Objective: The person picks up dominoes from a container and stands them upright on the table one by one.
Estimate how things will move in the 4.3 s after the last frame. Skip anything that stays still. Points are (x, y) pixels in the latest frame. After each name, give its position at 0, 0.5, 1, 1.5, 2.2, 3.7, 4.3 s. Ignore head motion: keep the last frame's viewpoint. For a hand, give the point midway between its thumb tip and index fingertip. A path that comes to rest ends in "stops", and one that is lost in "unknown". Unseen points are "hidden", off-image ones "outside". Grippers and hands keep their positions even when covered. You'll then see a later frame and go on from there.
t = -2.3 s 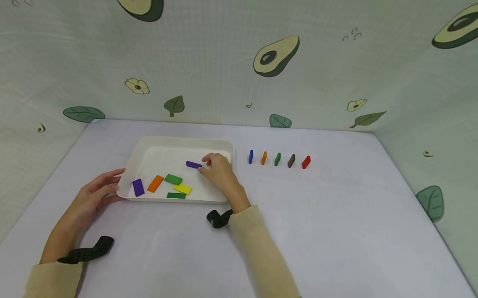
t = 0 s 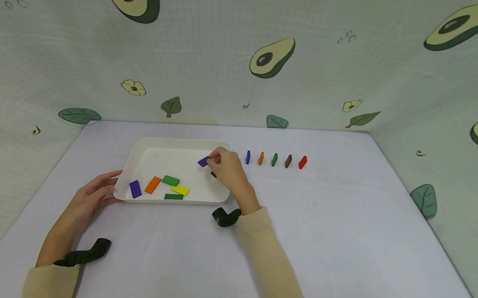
purple domino: (204, 161) (231, 154) (258, 151) (292, 145) (326, 152) (317, 164) (317, 164)
right hand: (208, 160) (237, 153) (268, 150) (304, 144) (337, 152) (325, 158) (325, 158)

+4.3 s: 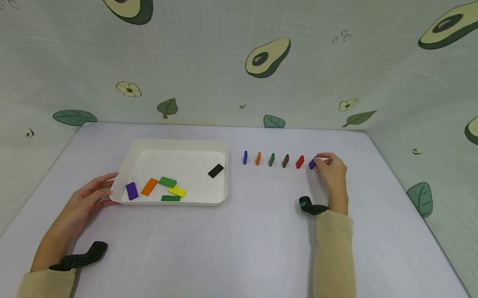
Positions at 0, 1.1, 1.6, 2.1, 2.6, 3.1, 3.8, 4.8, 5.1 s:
right hand: (322, 157) (297, 141) (269, 148) (239, 160) (207, 175) (182, 188) (178, 194) (182, 196) (182, 196)

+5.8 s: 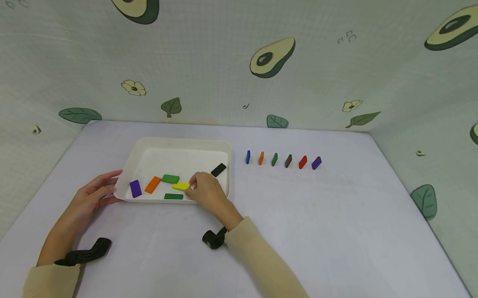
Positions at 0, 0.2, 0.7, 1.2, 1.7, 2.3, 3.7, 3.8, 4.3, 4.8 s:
yellow domino: (181, 186) (181, 184) (184, 180) (204, 173) (228, 168) (246, 166) (249, 171) stops
right hand: (187, 190) (186, 188) (188, 181) (209, 175) (234, 168) (253, 164) (251, 172) stops

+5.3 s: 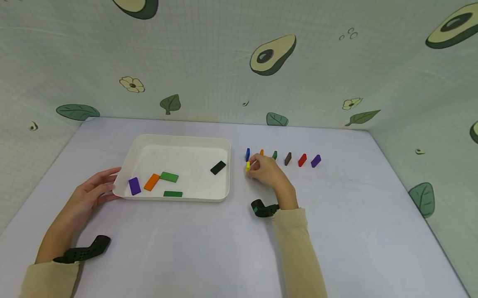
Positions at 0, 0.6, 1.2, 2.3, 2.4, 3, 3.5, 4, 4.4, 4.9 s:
right hand: (249, 171) (249, 170) (247, 162) (198, 173) (195, 174) (177, 177) (171, 178) stops

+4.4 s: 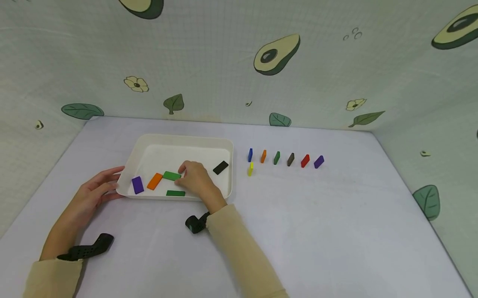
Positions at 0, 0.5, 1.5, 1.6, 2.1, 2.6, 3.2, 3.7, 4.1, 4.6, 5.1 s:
light green domino: (172, 176) (172, 176) (173, 177) (173, 178) (174, 179) (178, 178) (189, 171) (204, 163) (216, 160) (238, 157) (258, 154)
right hand: (175, 179) (175, 180) (177, 180) (177, 180) (179, 180) (182, 180) (195, 172) (210, 165) (224, 162) (247, 159) (267, 156)

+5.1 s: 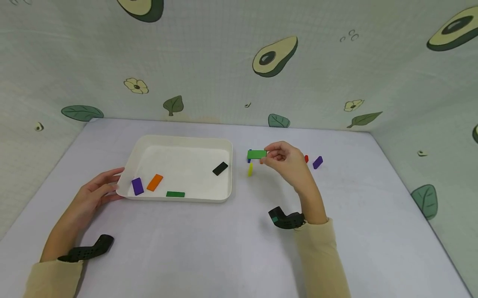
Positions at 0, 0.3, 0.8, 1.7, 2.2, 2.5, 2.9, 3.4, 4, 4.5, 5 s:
light green domino: (257, 154) (266, 154) (267, 161) (267, 169) (265, 171) (264, 171) (263, 171) (263, 171) (263, 171) (263, 171) hidden
right hand: (266, 157) (275, 156) (276, 161) (273, 169) (270, 170) (266, 169) (265, 170) (264, 169) (265, 168) (262, 162) (246, 163)

